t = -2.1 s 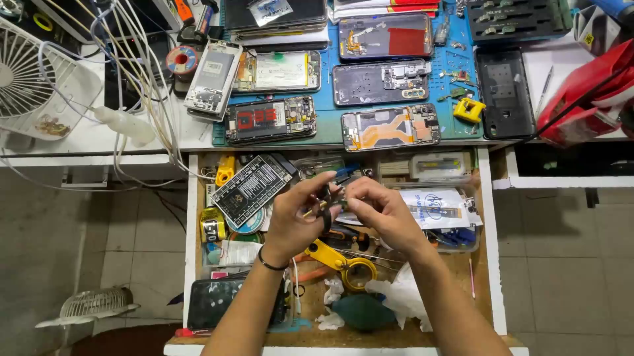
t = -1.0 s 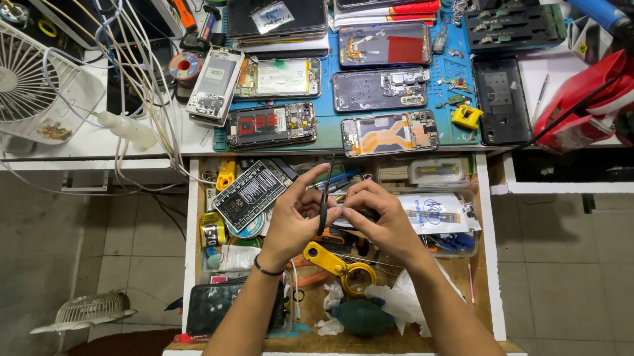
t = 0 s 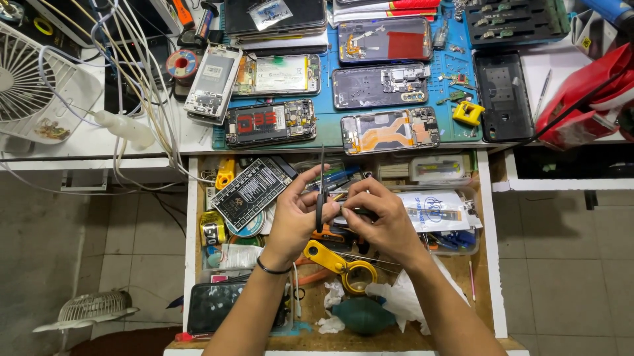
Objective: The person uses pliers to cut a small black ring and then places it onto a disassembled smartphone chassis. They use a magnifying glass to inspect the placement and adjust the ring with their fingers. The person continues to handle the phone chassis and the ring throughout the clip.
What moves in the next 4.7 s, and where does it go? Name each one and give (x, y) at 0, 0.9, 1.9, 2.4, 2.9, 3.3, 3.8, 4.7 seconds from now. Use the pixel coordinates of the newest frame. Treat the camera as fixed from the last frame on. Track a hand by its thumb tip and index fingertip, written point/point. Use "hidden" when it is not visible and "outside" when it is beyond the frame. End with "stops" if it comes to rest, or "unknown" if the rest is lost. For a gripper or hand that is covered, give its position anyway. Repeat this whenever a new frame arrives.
black-handled scissors: (321, 194) (312, 198) (334, 220) (332, 221) (303, 198) (321, 193) (327, 195) (311, 195)
roll of black tape: (361, 213) (357, 202) hidden hidden (350, 204) (360, 209) (363, 213) (352, 205)
left hand: (340, 207)/(326, 167) (327, 211)/(314, 186) (333, 238)/(333, 218) (329, 237)/(331, 220) (318, 215)/(313, 186) (339, 208)/(326, 170) (341, 209)/(329, 172) (328, 196)/(314, 160)
right hand: (343, 210)/(342, 210) (365, 189)/(359, 194) (361, 199)/(358, 203) (359, 198)/(356, 204) (360, 197)/(355, 203) (348, 209)/(343, 213) (343, 211)/(343, 214) (354, 200)/(349, 206)

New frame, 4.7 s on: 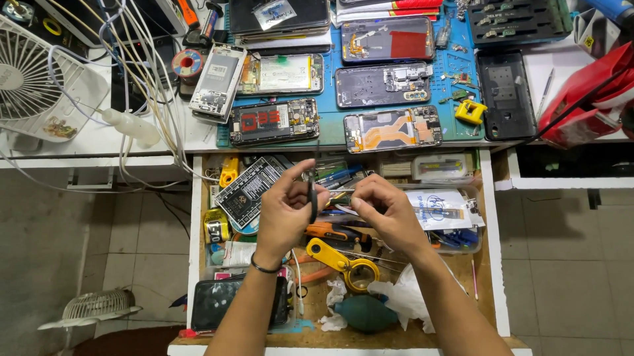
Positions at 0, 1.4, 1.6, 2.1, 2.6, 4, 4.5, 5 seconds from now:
black-handled scissors: (312, 195) (332, 221) (332, 221) (332, 221) (331, 221) (305, 180) (347, 226) (354, 236)
roll of black tape: (353, 205) (367, 208) (367, 208) (367, 208) (367, 209) (371, 216) (363, 228) (361, 224)
left hand: (328, 196)/(314, 161) (335, 239)/(331, 225) (335, 238)/(328, 226) (335, 241)/(332, 226) (329, 241)/(331, 226) (321, 193)/(300, 177) (346, 225)/(351, 212) (316, 170)/(312, 173)
right hand: (354, 200)/(350, 206) (361, 198)/(356, 201) (361, 199)/(356, 202) (358, 199)/(355, 204) (357, 200)/(354, 204) (383, 175)/(379, 180) (356, 200)/(354, 205) (349, 196)/(347, 202)

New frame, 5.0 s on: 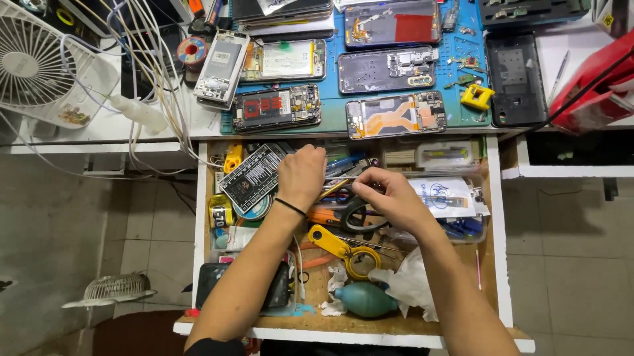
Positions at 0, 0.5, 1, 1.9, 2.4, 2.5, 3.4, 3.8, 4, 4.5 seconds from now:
roll of black tape: (367, 214) (370, 210) (361, 205) stops
small clear plastic case: hidden (340, 162) (346, 168) (348, 172) (348, 173) (348, 172) (346, 175) (352, 174) stops
left hand: (324, 160)/(320, 163) (324, 164)/(316, 176) (333, 170)/(331, 171) (336, 180)/(341, 174) (337, 180)/(341, 176) (336, 179)/(340, 175) (339, 179)/(344, 175) (344, 185)/(349, 179) stops
right hand: (355, 185)/(353, 191) (367, 171)/(366, 176) (360, 177)/(370, 188) (356, 178)/(366, 195) (355, 180)/(365, 195) (356, 180)/(366, 195) (355, 180)/(365, 196) (366, 181)/(375, 193) (364, 183)/(373, 197) (362, 185)/(373, 199)

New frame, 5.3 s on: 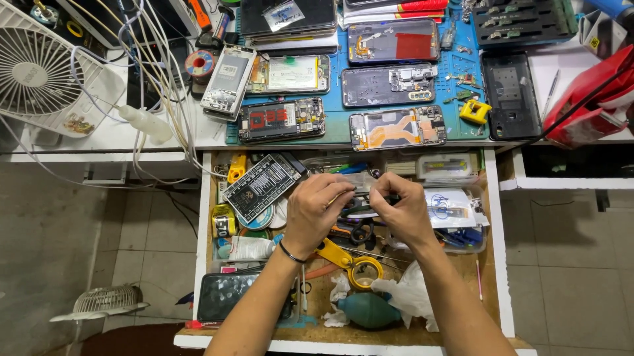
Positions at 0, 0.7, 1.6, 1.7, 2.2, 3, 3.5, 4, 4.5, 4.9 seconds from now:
roll of black tape: (368, 208) (372, 212) (372, 215) (367, 228) (349, 223) (351, 214) stops
phone chassis with orange flex cables: (397, 129) (397, 129) (397, 129) (397, 129) (397, 129) (397, 129) (409, 131) (422, 145) (414, 146) (358, 181)
small clear plastic case: (358, 182) (362, 180) (386, 182) (386, 186) (395, 184) hidden hidden hidden hidden hidden
left hand: (352, 192)/(352, 188) (352, 197)/(353, 196) (356, 212)/(357, 212) (353, 216)/(354, 217) (334, 212)/(335, 215) (341, 207)/(340, 207) (335, 197)/(335, 197) (333, 196)/(333, 196) (334, 193)/(336, 193) (340, 198)/(342, 195)
right hand: (369, 190)/(380, 205) (371, 186)/(383, 197) (395, 168)/(375, 168) (390, 172)/(374, 170) (403, 165)/(389, 173) (423, 155)/(416, 153) (412, 163)/(413, 141) (424, 159)/(437, 156) (421, 168)/(434, 155) (382, 195)/(402, 147)

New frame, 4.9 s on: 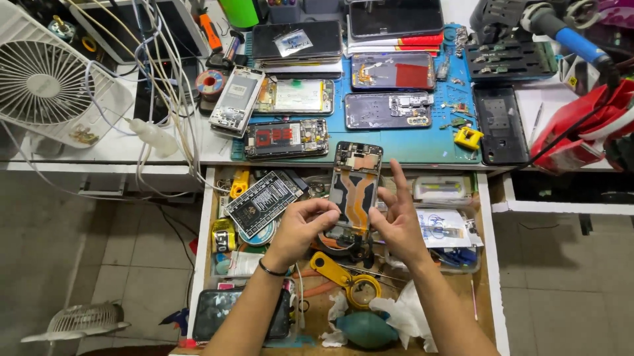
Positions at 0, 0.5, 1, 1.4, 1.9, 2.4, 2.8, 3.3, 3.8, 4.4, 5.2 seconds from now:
phone chassis with orange flex cables: (354, 198) (364, 210) (358, 215) (360, 212) (360, 212) (367, 207) (366, 209) (367, 209) (362, 210) (357, 216) (353, 217)
left hand: (337, 214)/(339, 211) (352, 236)/(353, 236) (342, 200)/(345, 195) (342, 209)/(349, 204) (344, 213)/(357, 210) (348, 208)/(347, 199) (351, 211)/(351, 208) (346, 205)/(349, 205) (344, 201)/(345, 201) (342, 197)/(341, 198) (360, 204)/(359, 204)
right hand: (377, 212)/(396, 167) (365, 205)/(368, 180) (369, 208)/(369, 190) (366, 206)/(357, 174) (356, 208)/(349, 217) (359, 204)/(354, 208) (355, 211)/(349, 210) (357, 208)/(352, 195) (361, 210)/(392, 162) (361, 212)/(383, 164) (360, 214)/(370, 172)

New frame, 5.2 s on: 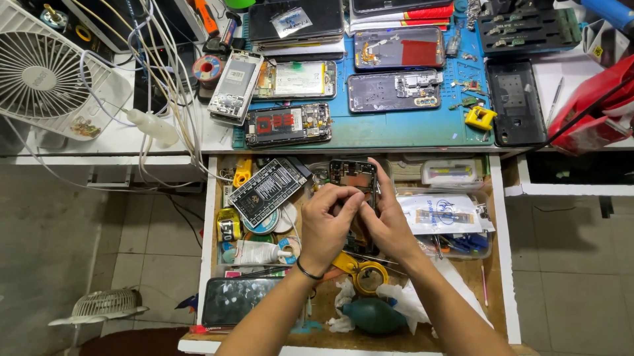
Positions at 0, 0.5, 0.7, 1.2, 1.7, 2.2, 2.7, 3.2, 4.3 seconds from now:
left hand: (361, 194)/(360, 193) (358, 193)/(357, 192) (358, 193)/(357, 193) (357, 193)/(357, 194) (356, 192)/(356, 195) (356, 192)/(357, 193) (358, 192)/(358, 193) (359, 193)/(357, 194) (351, 196)/(317, 153)

